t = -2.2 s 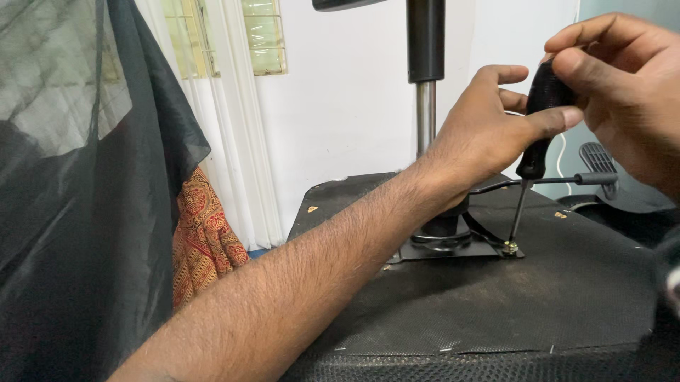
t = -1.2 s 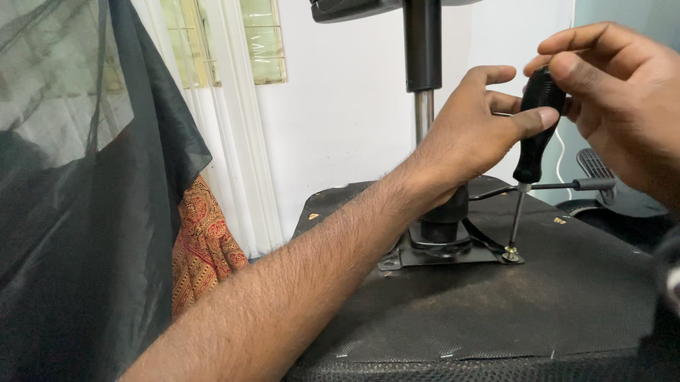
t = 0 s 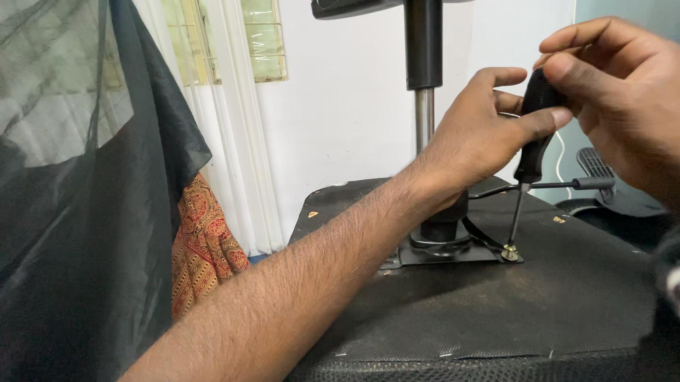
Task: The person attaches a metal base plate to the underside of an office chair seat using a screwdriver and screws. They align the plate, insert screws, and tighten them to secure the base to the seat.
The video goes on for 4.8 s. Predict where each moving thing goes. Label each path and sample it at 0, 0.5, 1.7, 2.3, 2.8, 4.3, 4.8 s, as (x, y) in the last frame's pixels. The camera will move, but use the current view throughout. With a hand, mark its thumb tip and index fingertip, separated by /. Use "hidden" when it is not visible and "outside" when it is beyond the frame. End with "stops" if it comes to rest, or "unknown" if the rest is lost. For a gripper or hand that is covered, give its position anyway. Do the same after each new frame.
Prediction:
black-handled screwdriver: (530, 162) (529, 159) (529, 158) (529, 158) (529, 157) (505, 168) (518, 162)
left hand: (555, 117)/(512, 79) (550, 108)/(512, 78) (548, 107)/(512, 75) (546, 108)/(510, 74) (543, 100)/(510, 69) (538, 112)/(503, 77) (556, 112)/(510, 59)
right hand: (560, 62)/(551, 49) (561, 61)/(550, 47) (561, 61)/(548, 53) (560, 64)/(549, 57) (566, 59)/(555, 50) (547, 80)/(532, 69) (558, 78)/(535, 78)

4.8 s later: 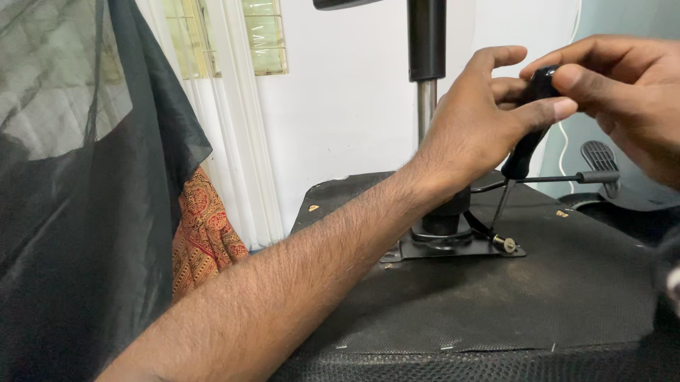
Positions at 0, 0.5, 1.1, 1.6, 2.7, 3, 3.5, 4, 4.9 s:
black-handled screwdriver: (520, 157) (652, 126) (581, 160) (584, 164) (564, 148) (547, 139) (521, 132) (516, 156) (517, 161)
brass screw: (506, 244) hidden hidden (538, 167) (500, 128) (484, 125) (446, 104) hidden hidden
left hand: (560, 105)/(513, 51) (522, 233)/(502, 224) (514, 249)/(506, 249) (534, 168)/(524, 171) (503, 142)/(483, 146) (492, 138)/(472, 145) (441, 109)/(431, 116) (396, 173)/(392, 167) (415, 181)/(415, 175)
right hand: (562, 70)/(538, 71) outside/(646, 60) (574, 88)/(563, 83) (536, 141)/(540, 154) (510, 124)/(509, 140) (493, 126)/(487, 126) (473, 102)/(468, 107) (477, 115)/(481, 122) (482, 126)/(483, 129)

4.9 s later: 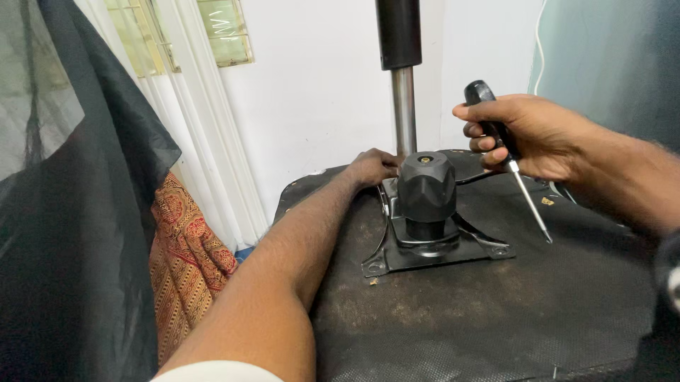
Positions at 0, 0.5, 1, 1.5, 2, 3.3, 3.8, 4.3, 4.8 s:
black-handled screwdriver: (506, 154) (538, 226) (537, 239) stops
metal chair base plate with gas cylinder and lever: (422, 206) (422, 206) (422, 206) (426, 207) (420, 190) (419, 169) (425, 185) (427, 212) (425, 216)
left hand: (398, 171)/(398, 164) (357, 116)/(368, 131) (390, 115)/(381, 128) (407, 62)/(415, 87) (406, 30)/(415, 74) outside/(438, 6) outside/(429, 7) (447, 42)/(379, 11) (434, 91)/(386, 62)
right hand: (465, 112)/(467, 115) (471, 208)/(469, 185) (484, 206)/(493, 174) (405, 119)/(401, 138) (399, 98)/(388, 111) (435, 44)/(424, 56) (396, 55)/(385, 63) (393, 100)/(389, 116) (425, 122)/(416, 116)

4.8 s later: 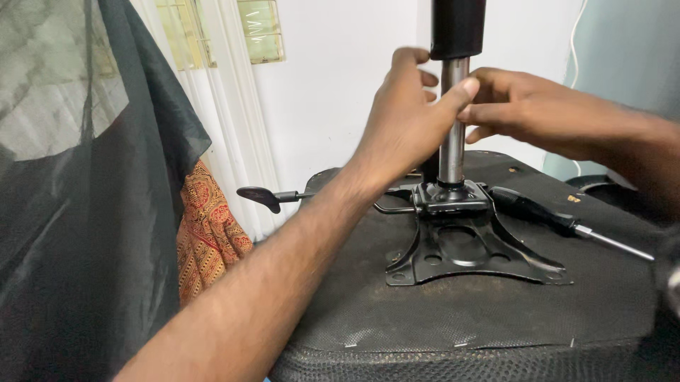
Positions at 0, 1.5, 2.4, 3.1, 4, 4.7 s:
metal chair base plate with gas cylinder and lever: (454, 203) (449, 195) (443, 193) stops
left hand: (473, 83)/(426, 57) (434, 268)/(428, 237) (432, 267)/(418, 232) (426, 258)/(409, 229) (391, 248)/(388, 241) (393, 256)/(397, 245)
right hand: (459, 114)/(449, 110) (537, 271)/(513, 243) (516, 263)/(498, 240) (496, 256)/(475, 231) (535, 228)/(528, 224) (539, 237)/(547, 234)

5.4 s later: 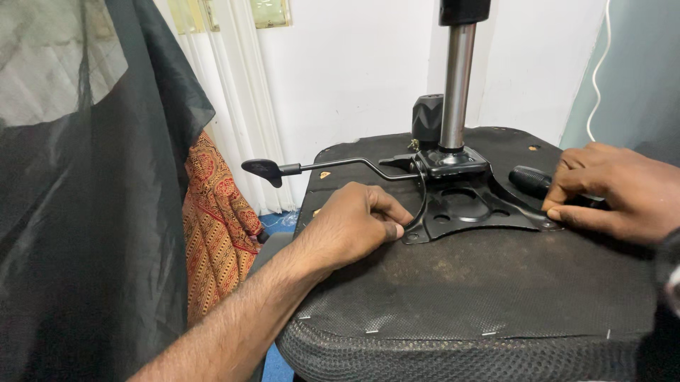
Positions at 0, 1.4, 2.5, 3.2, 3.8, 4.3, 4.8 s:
black-handled screwdriver: (537, 184) (537, 184) (537, 184) (556, 70) (499, 139) (549, 116) (534, 136)
left hand: (399, 230)/(404, 220) (400, 228)/(407, 223) (401, 226)/(406, 223) (420, 217)/(409, 223) (422, 213)/(410, 223) (420, 214)/(409, 220) (390, 123)/(388, 125)
right hand: (552, 218)/(555, 213) (553, 217)/(557, 210) (545, 189)/(552, 160) (573, 12)/outside (512, 96)/(526, 45) (568, 66)/(567, 51) (495, 109)/(484, 110)

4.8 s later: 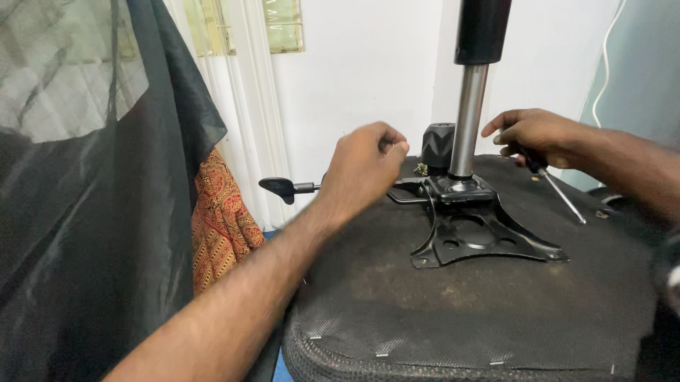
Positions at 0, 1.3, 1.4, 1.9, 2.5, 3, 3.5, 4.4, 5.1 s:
black-handled screwdriver: (537, 164) hidden hidden (593, 192) (604, 197) (576, 127) (560, 178) (566, 182) (566, 183)
bunch of brass screws: (421, 169) (398, 175) (386, 176) (369, 191) (371, 203) (376, 206) stops
pair of brass screws: hidden hidden hidden (508, 197) (526, 213) stops
left hand: (400, 148)/(396, 150) (395, 176)/(398, 171) (376, 177)/(386, 175) (363, 190)/(369, 192) (373, 179)/(371, 191) (374, 154)/(367, 157) (374, 213)/(360, 212) (380, 222)/(375, 218) (361, 202)/(357, 199)
right hand: (499, 137)/(488, 137) (470, 169)/(469, 165) (476, 170)/(479, 173) (508, 200)/(512, 198) (511, 207)/(509, 200) (561, 63)/(539, 43) (561, 94)/(540, 66) (553, 118)/(546, 69) (559, 112)/(549, 68)

